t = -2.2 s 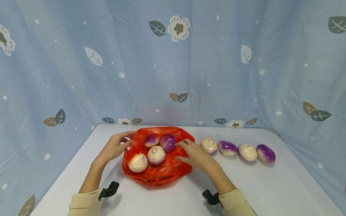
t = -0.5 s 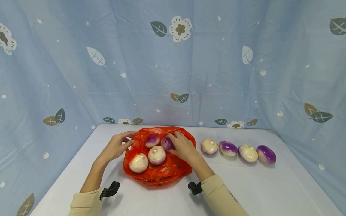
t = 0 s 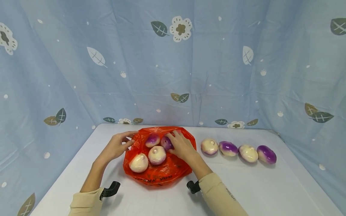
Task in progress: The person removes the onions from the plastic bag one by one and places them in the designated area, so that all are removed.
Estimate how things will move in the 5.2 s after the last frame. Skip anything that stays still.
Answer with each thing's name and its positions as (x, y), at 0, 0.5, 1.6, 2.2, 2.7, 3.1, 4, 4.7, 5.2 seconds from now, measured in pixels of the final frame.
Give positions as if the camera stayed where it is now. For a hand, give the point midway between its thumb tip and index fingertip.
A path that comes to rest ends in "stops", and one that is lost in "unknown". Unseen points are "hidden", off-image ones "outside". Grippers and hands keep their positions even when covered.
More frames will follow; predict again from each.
purple and white onion: (168, 143) (168, 143) (172, 147) (178, 150) (185, 150) (194, 150) (206, 154) (211, 159) (212, 159)
right hand: (165, 144) (166, 144) (170, 149) (177, 152) (184, 153) (194, 153) (207, 157) (211, 161) (213, 162)

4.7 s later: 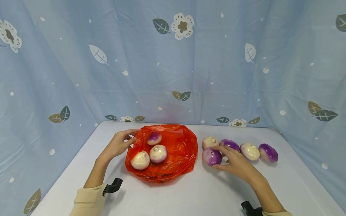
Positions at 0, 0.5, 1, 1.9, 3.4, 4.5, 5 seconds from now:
right hand: (213, 159) (214, 160) (216, 160) (218, 159) (216, 157) (193, 156) (181, 159)

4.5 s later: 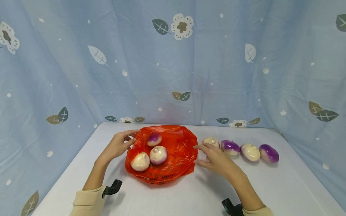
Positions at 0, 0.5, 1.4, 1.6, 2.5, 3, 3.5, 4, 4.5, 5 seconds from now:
white onion with purple base: (158, 155) (158, 155) (158, 155) (158, 155) (158, 156) (158, 155) (159, 155) (160, 157) (166, 159) (172, 158)
right hand: (193, 157) (182, 160) (166, 161) (162, 158) (154, 157) (155, 157) (156, 157) (158, 159) (163, 161) (170, 160)

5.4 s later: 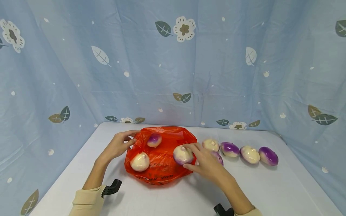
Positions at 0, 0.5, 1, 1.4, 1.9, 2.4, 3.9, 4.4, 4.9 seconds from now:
white onion with purple base: (183, 155) (201, 153) (220, 153) (232, 159) (236, 166) stops
right hand: (182, 158) (201, 156) (222, 155) (233, 162) (238, 168) (236, 169) (214, 155) (194, 154) (180, 157)

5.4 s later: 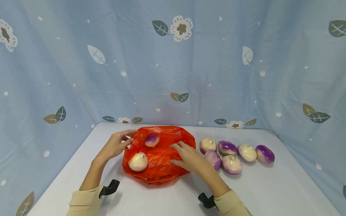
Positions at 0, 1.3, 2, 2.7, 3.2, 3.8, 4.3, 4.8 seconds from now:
purple and white onion: (152, 140) (152, 140) (152, 141) (153, 143) (156, 146) (159, 151) (163, 155) (167, 157)
right hand: (168, 156) (151, 146) (151, 145) (151, 145) (153, 147) (157, 153) (161, 157) (166, 159)

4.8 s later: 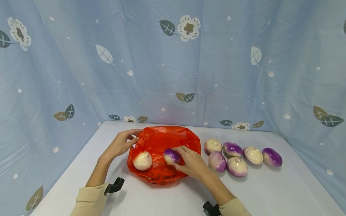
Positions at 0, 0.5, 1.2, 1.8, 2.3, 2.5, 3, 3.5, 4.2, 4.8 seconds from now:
purple and white onion: (172, 157) (179, 155) (198, 152) (219, 152) (234, 153) (244, 155) (259, 166) (259, 172) stops
right hand: (170, 159) (177, 157) (200, 155) (222, 157) (239, 158) (248, 161) (263, 171) (262, 176) stops

